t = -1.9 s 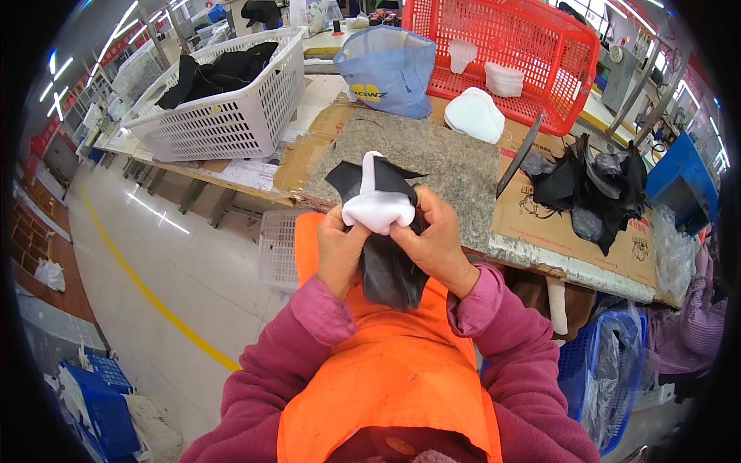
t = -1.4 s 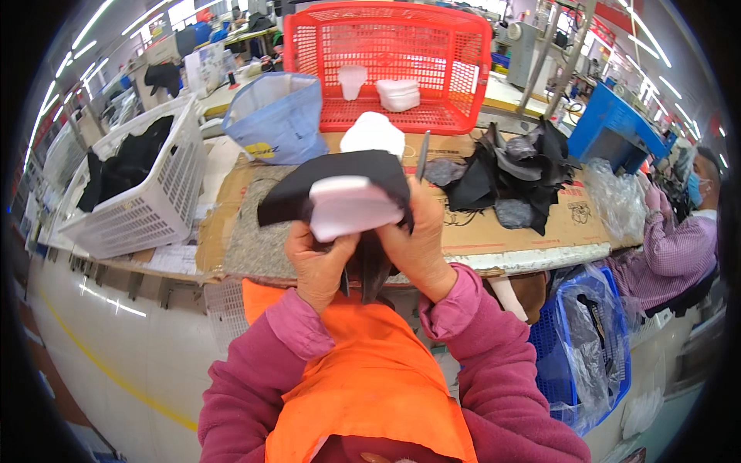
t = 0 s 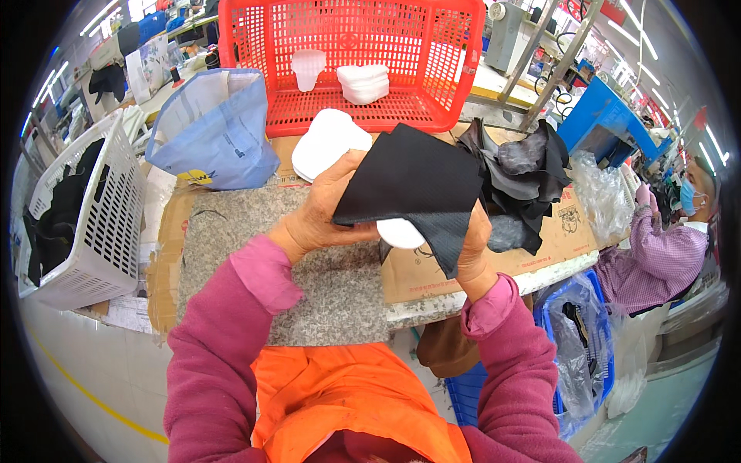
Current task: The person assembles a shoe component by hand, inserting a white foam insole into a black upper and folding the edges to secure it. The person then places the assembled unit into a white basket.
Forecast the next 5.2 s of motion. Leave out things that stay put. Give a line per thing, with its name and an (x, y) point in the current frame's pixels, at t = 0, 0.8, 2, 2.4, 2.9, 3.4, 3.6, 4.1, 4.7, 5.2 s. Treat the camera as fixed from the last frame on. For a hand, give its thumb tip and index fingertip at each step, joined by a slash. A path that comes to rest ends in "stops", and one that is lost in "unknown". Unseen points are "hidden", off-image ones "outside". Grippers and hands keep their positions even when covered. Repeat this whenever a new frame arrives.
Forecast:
black shoe upper: (415, 185) (399, 225) (395, 213) (404, 221) (409, 225) (404, 225) stops
left hand: (383, 222)/(389, 188) (364, 232)/(363, 220) (368, 213)/(365, 210) (378, 220)/(381, 212) (376, 236)/(376, 234) (373, 236)/(374, 234) (371, 237)/(372, 235) (337, 255)/(340, 248) (401, 129)/(414, 164) (381, 124)/(406, 170)
right hand: (424, 214)/(436, 197) (443, 215)/(441, 207) (416, 212)/(438, 220) (413, 208)/(436, 216) (455, 220)/(457, 223) (432, 251)/(445, 238) (427, 245)/(445, 230) (425, 248)/(434, 254) (423, 246)/(436, 257) (417, 239)/(431, 253)

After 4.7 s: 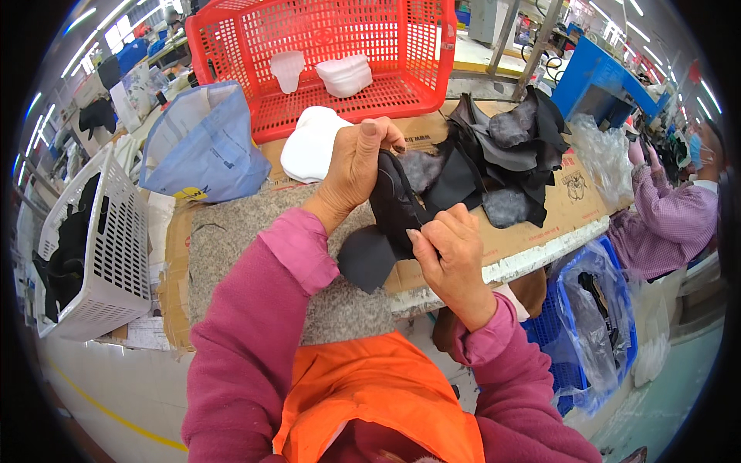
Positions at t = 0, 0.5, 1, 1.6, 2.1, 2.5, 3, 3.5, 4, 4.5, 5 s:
black shoe upper: (391, 218) (387, 215) (387, 205) (383, 203) (381, 215) (385, 210) (387, 211) (385, 207) (384, 207) (380, 209) (389, 210)
left hand: (367, 117)/(394, 150) (348, 115)/(388, 157) (350, 115)/(385, 156) (358, 122)/(382, 148) (382, 132)/(394, 165) (373, 126)/(386, 161) (371, 125)/(383, 158) (359, 116)/(375, 156) (358, 114)/(375, 155) (348, 123)/(378, 141) (377, 176)/(388, 185)
right hand: (414, 232)/(428, 242) (406, 226)/(422, 238) (402, 233)/(420, 247) (401, 229)/(416, 245) (400, 234)/(415, 247) (399, 237)/(412, 250) (401, 230)/(414, 245) (400, 222)/(414, 239) (399, 223)/(415, 236) (409, 250)/(420, 248) (391, 167)/(412, 171)

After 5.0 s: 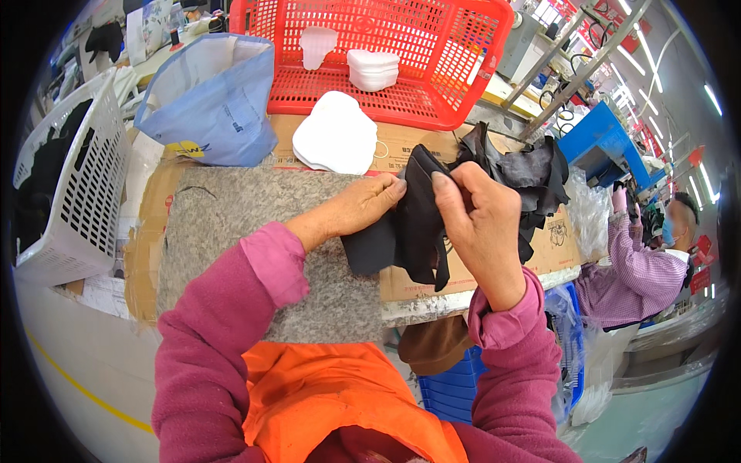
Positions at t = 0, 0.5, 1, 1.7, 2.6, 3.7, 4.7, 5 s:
black shoe upper: (411, 222) (407, 223) (400, 220) (399, 207) (404, 210) (402, 204) (379, 137) (240, 325)
left hand: (403, 184)/(405, 194) (374, 216)/(378, 198) (378, 175)/(371, 181) (374, 155)/(366, 165) (391, 169)/(358, 169) (382, 167)/(363, 169) (278, 99)/(245, 68) (215, 277)/(196, 205)
right hand: (437, 184)/(455, 193) (469, 228)/(476, 227) (456, 218)/(473, 230) (449, 219)/(465, 234) (451, 229)/(464, 241) (443, 219)/(461, 239) (453, 65)/(485, 78) (240, 242)/(255, 197)

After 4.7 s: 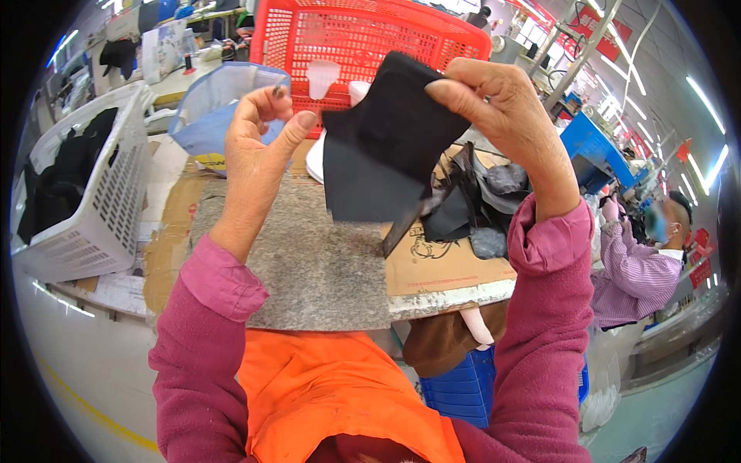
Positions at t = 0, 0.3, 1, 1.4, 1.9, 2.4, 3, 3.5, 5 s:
black shoe upper: (388, 141) (292, 263) (247, 370) (256, 397) (271, 407) (280, 414) (279, 415) (278, 415) (270, 416)
left hand: (317, 116)/(288, 92) (276, 226)/(263, 178) (206, 377)/(189, 355) (208, 409)/(206, 370) (271, 413)/(255, 408) (274, 420)/(263, 413) (279, 420)/(266, 407) (278, 418)/(266, 408) (258, 413)/(254, 411)
right hand: (433, 92)/(455, 99) (315, 184)/(325, 161) (288, 357)/(296, 345) (282, 391)/(281, 384) (289, 404)/(286, 403) (287, 397)/(279, 395) (289, 409)/(279, 407) (279, 404)/(277, 404) (268, 399)/(265, 391)

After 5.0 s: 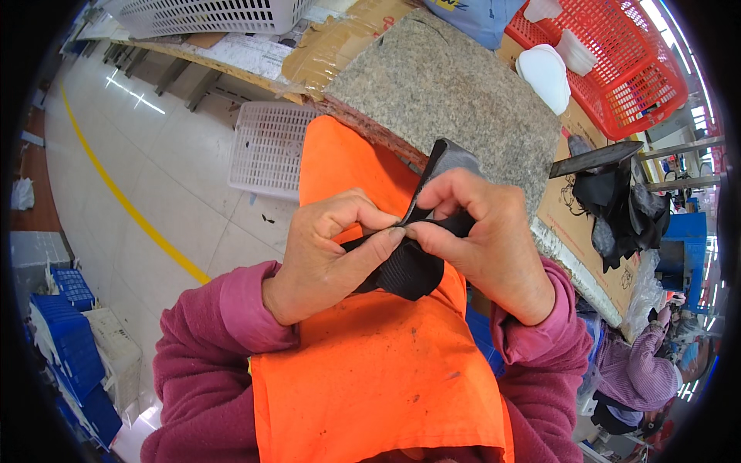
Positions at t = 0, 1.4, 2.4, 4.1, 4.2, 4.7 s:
left hand: (394, 236)/(392, 230) (388, 225)/(391, 233) (385, 232)/(387, 239) (388, 202)/(402, 211) (380, 208)/(411, 212) (372, 218)/(414, 201)
right hand: (423, 224)/(429, 212) (429, 232)/(423, 219) (421, 240)/(416, 229) (424, 253)/(425, 246) (429, 239)/(430, 231) (429, 236)/(433, 226)

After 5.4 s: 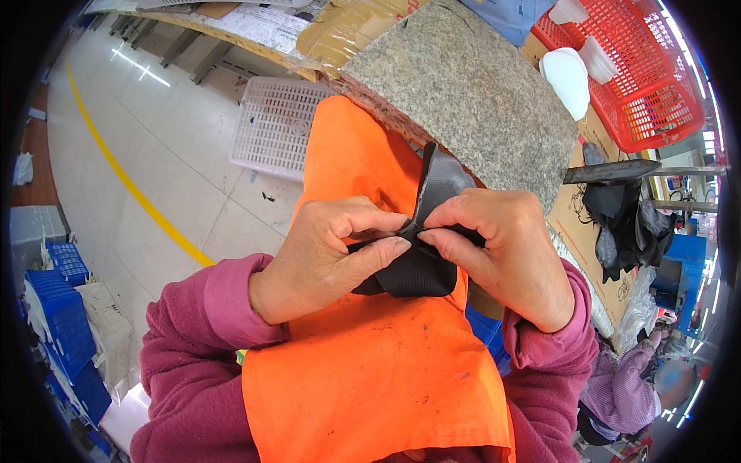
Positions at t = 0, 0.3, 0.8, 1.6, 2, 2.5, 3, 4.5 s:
left hand: (400, 247)/(409, 227) (397, 238)/(403, 219) (397, 245)/(396, 231) (393, 257)/(394, 235) (389, 246)/(392, 226) (398, 254)/(398, 234) (397, 249)/(400, 238) (388, 249)/(399, 231)
right hand: (438, 238)/(439, 228) (436, 231)/(434, 224) (426, 240)/(425, 233) (422, 238)/(420, 231) (419, 236)/(419, 230) (422, 240)/(426, 236) (422, 234)/(430, 227) (428, 221)/(440, 214)

